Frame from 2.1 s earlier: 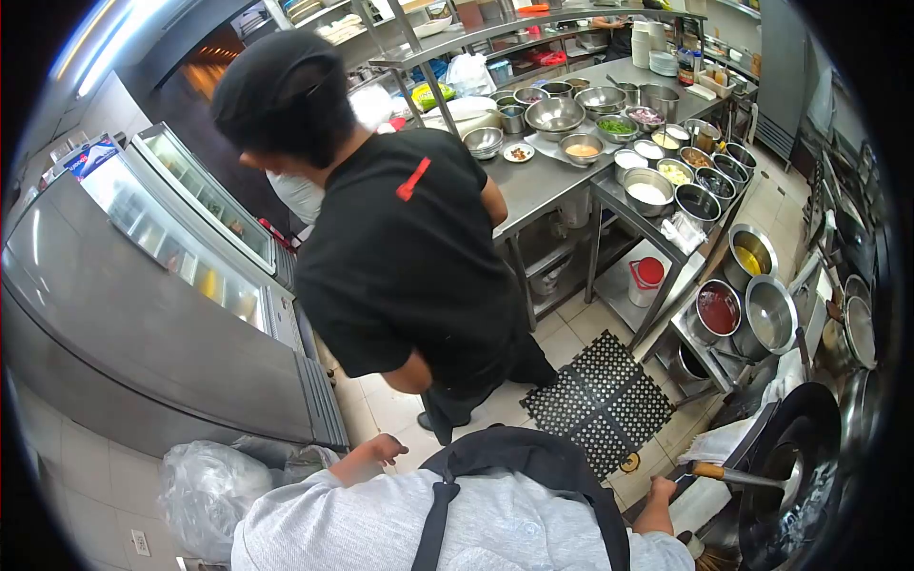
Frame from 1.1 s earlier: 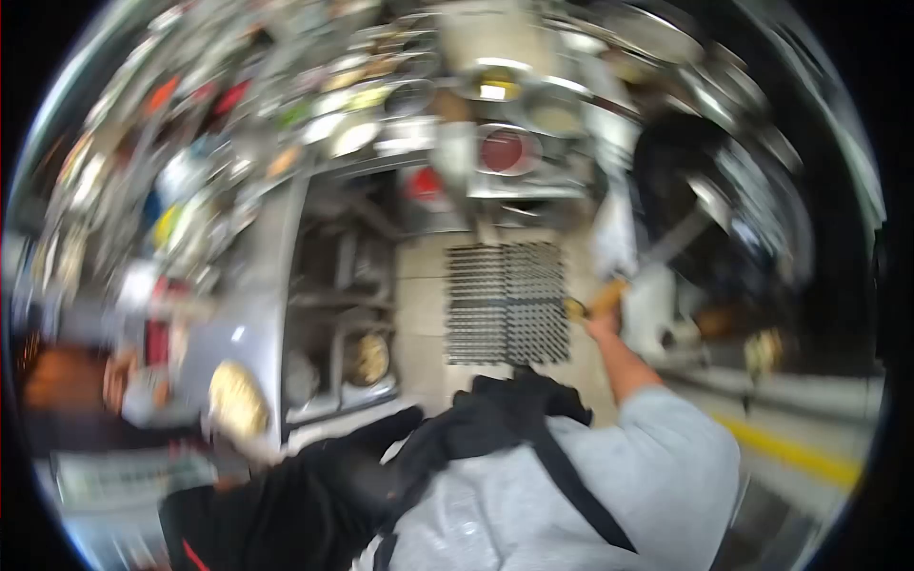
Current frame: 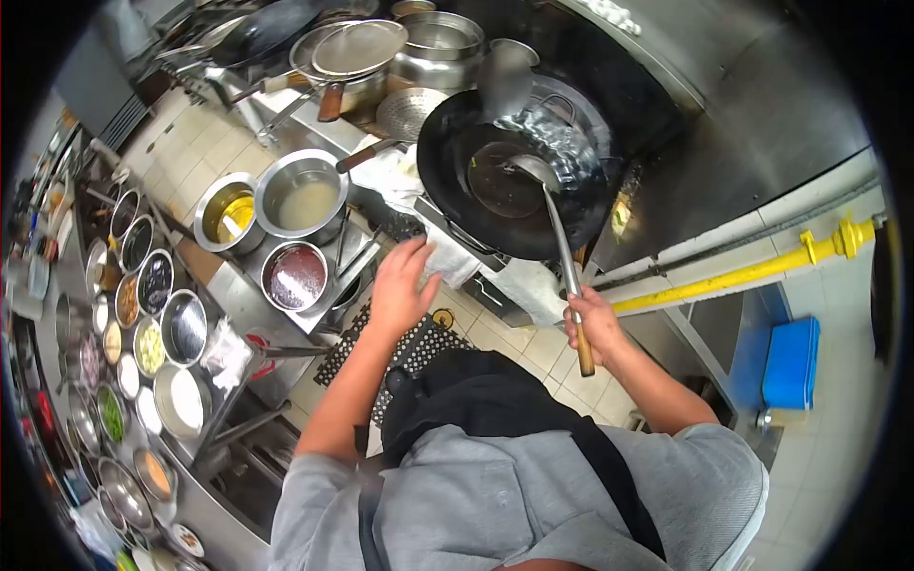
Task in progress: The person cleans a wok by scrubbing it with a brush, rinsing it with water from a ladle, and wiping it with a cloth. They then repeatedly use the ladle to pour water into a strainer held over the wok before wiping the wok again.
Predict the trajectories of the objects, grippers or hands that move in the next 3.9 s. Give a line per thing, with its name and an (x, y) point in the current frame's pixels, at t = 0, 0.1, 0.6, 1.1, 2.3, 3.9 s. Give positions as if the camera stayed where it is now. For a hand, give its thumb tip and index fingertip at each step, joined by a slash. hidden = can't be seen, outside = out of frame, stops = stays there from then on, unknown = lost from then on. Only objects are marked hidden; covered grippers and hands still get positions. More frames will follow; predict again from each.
long steel ladle with wooden grip: (563, 246) (560, 243) (602, 172) (562, 24) (436, 37) (419, 127)
black wok with two loop handles: (514, 174) (514, 174) (558, 123) (545, 96) (469, 122) (469, 122)
folded white cloth: (407, 164) (407, 164) (407, 164) (407, 164) (418, 159) (369, 155)
left hand: (436, 274)/(429, 246) (488, 252)/(481, 232) (543, 182)/(528, 186) (544, 169)/(532, 170) (421, 171)/(408, 157) (371, 163)/(367, 148)
right hand: (569, 294)/(569, 291) (562, 301)/(562, 291) (600, 243)/(602, 228) (567, 52)/(569, 53) (444, 34)/(448, 35) (392, 166)/(403, 169)

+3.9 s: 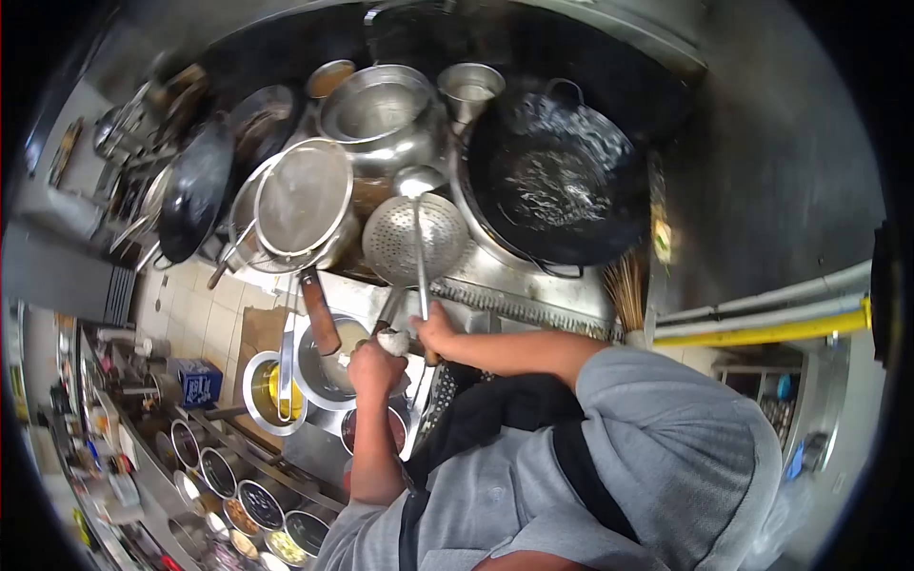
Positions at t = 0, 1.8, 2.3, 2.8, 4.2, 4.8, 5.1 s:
bamboo wok brush: (627, 300) hidden hidden (552, 152) (535, 150) (515, 168) (595, 163)
folded white cloth: (391, 343) hidden hidden (465, 417) (559, 277) (559, 272) (551, 273)

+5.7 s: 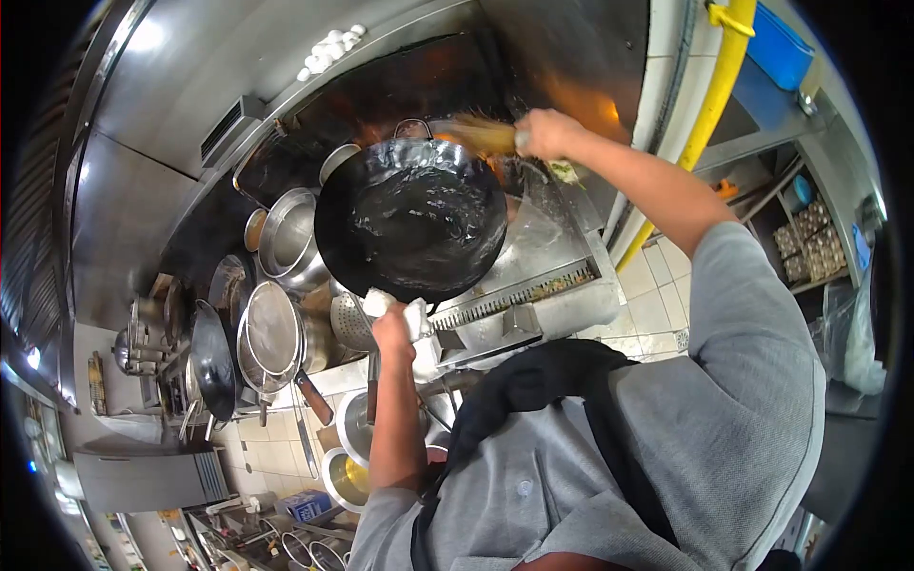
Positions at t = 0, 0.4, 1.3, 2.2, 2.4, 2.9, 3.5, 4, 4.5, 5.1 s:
long steel ladle with wooden grip: (407, 383) (407, 383) (407, 383) (407, 383) (407, 383) (345, 331) (287, 290) (277, 261) (282, 244) (385, 233)
black wok with two loop handles: (411, 221) (413, 218) (407, 231) (431, 191) stops
bamboo wok brush: (486, 137) (470, 134) (501, 167) (549, 247) stops
folded white cloth: (398, 311) (392, 315) (363, 347) (449, 273) (458, 305) (405, 409) (369, 425) (387, 499) (385, 432) (401, 342)
left hand: (400, 301)/(406, 303) (394, 310)/(399, 313) (389, 346)/(390, 344) (453, 256)/(458, 253) (434, 284)/(450, 290) (402, 408)/(405, 397) (378, 430)/(376, 414) (394, 487)/(384, 484) (397, 428)/(386, 419) (414, 343)/(390, 351)
right hand: (525, 153)/(524, 138) (502, 143)/(501, 122) (540, 211)/(546, 186) (572, 289)/(562, 272) (505, 303)/(493, 293) (390, 366)/(389, 342) (341, 290)/(348, 292) (285, 254)/(288, 249) (309, 216)/(312, 228) (452, 222)/(459, 220)

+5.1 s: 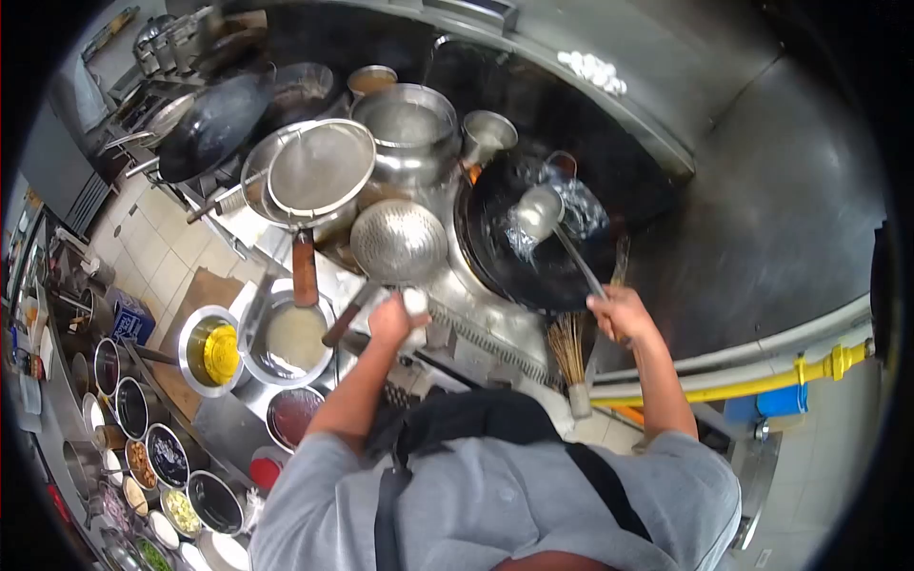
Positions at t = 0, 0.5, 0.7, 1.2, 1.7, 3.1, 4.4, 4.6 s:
long steel ladle with wooden grip: (573, 257) (440, 119) (412, 130) (435, 144) (571, 215) (419, 139) (495, 134) (424, 131)
left hand: (426, 320)/(397, 303) (374, 372)/(362, 363) (316, 423)/(311, 422) (312, 377)/(311, 376) (406, 355)/(405, 351) (320, 410)/(318, 406) (357, 406)/(352, 396) (332, 420)/(327, 410)
right hand: (594, 295)/(595, 298) (455, 139)/(463, 144) (410, 135)/(417, 137) (458, 148)/(461, 154) (617, 247)/(595, 247) (440, 142)/(448, 146) (514, 177)/(516, 177) (426, 144)/(433, 150)

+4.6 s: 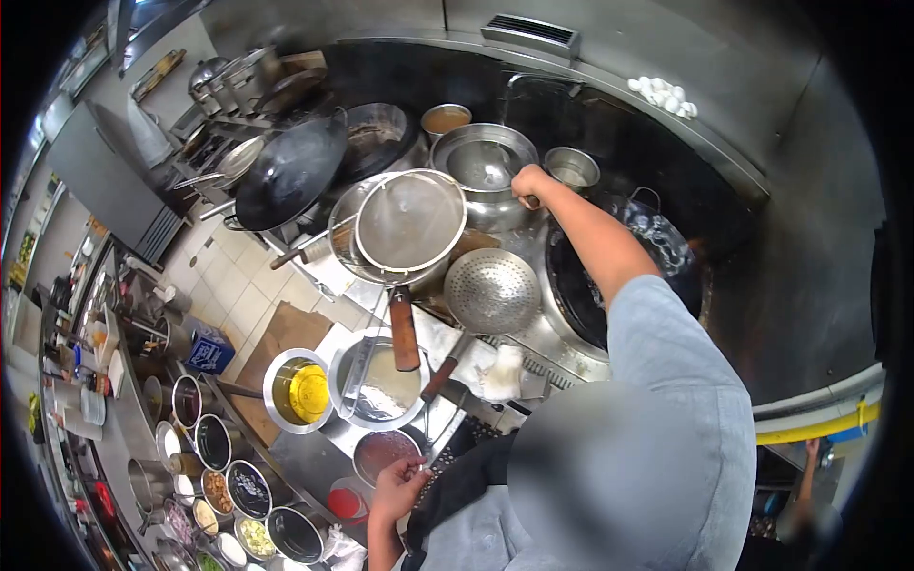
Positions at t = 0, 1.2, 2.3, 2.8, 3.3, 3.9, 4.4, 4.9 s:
long steel ladle with wooden grip: (511, 178) (683, 316) (497, 188) (615, 226) (697, 303) (503, 177) (520, 189) (674, 276)
left hand: (429, 471)/(423, 461) (540, 439)/(540, 423) (421, 477)/(417, 465) (490, 461)/(487, 445) (516, 448)/(516, 434) (418, 476)/(415, 465) (424, 466)/(422, 457) (505, 455)/(501, 441)
right hand: (515, 191)/(523, 198) (708, 357)/(699, 354) (508, 182)/(518, 186) (652, 242)/(635, 247) (713, 355)/(711, 341) (504, 190)/(507, 188) (547, 186)/(541, 195) (712, 299)/(696, 304)

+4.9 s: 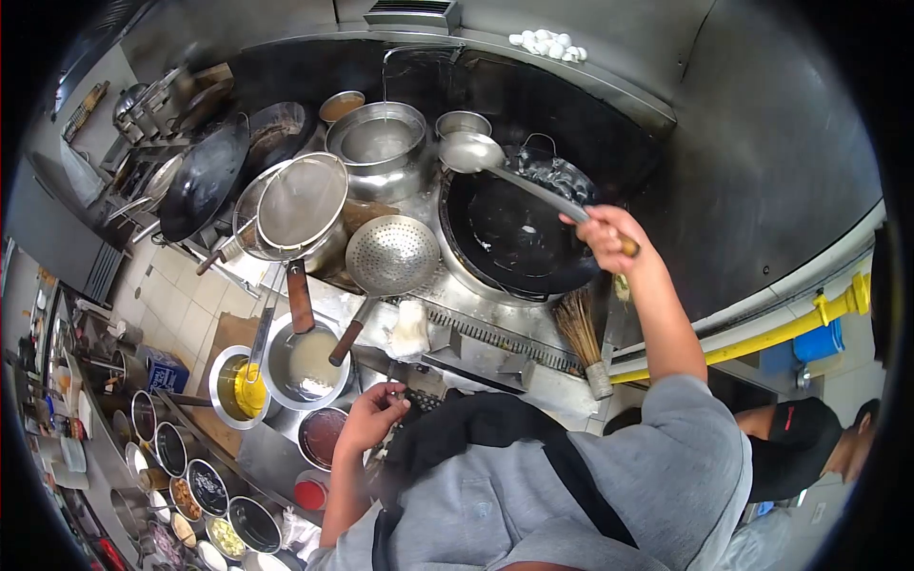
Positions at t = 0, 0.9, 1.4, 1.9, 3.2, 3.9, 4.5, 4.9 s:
long steel ladle with wooden grip: (538, 193) (384, 142) (384, 150) (522, 185) (368, 155) (520, 176) (518, 140) (375, 146)
left hand: (405, 401)/(402, 388) (341, 433)/(341, 432) (342, 428)/(341, 424) (395, 407)/(389, 397) (324, 430)/(326, 434) (395, 408)/(389, 401) (388, 406)/(383, 402) (334, 432)/(334, 436)
right hand: (589, 209)/(571, 217) (387, 156)/(393, 158) (408, 143)/(404, 152) (578, 196)/(556, 206) (383, 142)/(387, 146) (572, 190)/(550, 199) (553, 192)/(546, 174) (384, 150)/(387, 151)

